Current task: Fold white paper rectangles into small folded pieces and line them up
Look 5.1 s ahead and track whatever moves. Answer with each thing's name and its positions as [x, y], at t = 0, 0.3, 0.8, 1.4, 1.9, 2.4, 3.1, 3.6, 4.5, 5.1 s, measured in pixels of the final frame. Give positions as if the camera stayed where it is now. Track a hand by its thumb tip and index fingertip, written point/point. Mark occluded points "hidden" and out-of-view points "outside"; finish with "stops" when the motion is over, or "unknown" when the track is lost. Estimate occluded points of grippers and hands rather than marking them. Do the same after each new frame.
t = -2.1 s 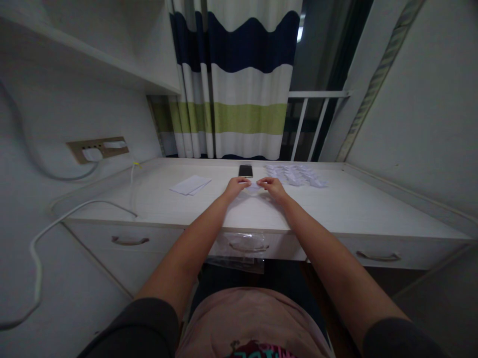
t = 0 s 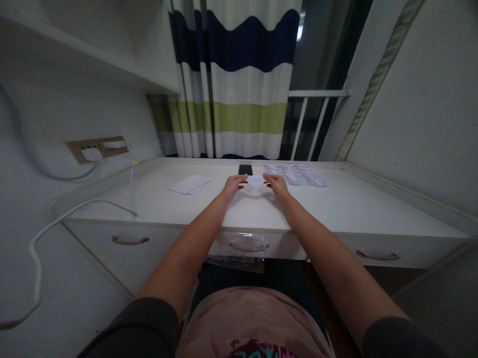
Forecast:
left hand: [249, 175]/[248, 179] [248, 173]/[248, 178] [246, 172]/[246, 177] [253, 182]/[252, 181] [251, 180]/[249, 179] [256, 185]/[253, 182] [256, 185]/[252, 181] [256, 187]/[251, 179] [256, 189]/[257, 180] [256, 187]/[258, 180]
right hand: [263, 172]/[262, 180] [264, 172]/[262, 179] [265, 171]/[262, 179] [261, 174]/[260, 181] [254, 183]/[256, 183] [253, 183]/[256, 184] [254, 182]/[257, 182] [254, 185]/[258, 181] [259, 186]/[257, 183] [259, 184]/[257, 182]

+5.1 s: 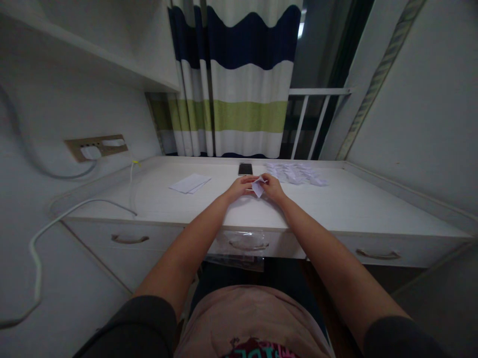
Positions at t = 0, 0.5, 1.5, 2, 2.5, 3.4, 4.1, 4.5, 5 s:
left hand: [256, 186]/[258, 179] [254, 181]/[256, 180] [256, 188]/[253, 176] [258, 188]/[255, 181] [260, 185]/[256, 181] [257, 179]/[256, 179] [256, 180]/[254, 185] [260, 186]/[255, 188] [255, 181]/[255, 180]

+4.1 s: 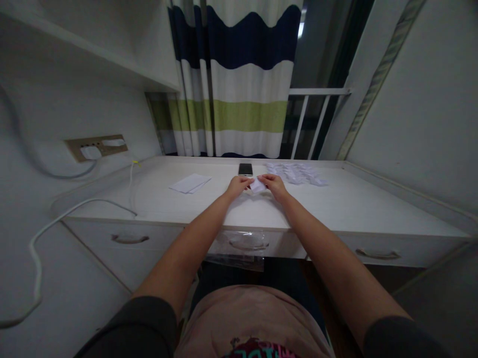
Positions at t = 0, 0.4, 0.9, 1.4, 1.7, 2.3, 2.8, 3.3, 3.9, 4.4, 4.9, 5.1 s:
left hand: [256, 180]/[254, 185] [260, 186]/[256, 188] [255, 181]/[255, 180] [254, 183]/[253, 181] [254, 184]/[253, 181] [253, 183]/[252, 181] [253, 187]/[252, 181] stops
right hand: [257, 177]/[257, 180] [256, 178]/[258, 181] [255, 179]/[257, 182] [253, 179]/[258, 185] [253, 182]/[257, 182] [253, 187]/[256, 179] [253, 188]/[255, 179] [254, 186]/[256, 178] [260, 177]/[262, 178] [253, 185]/[258, 180] stops

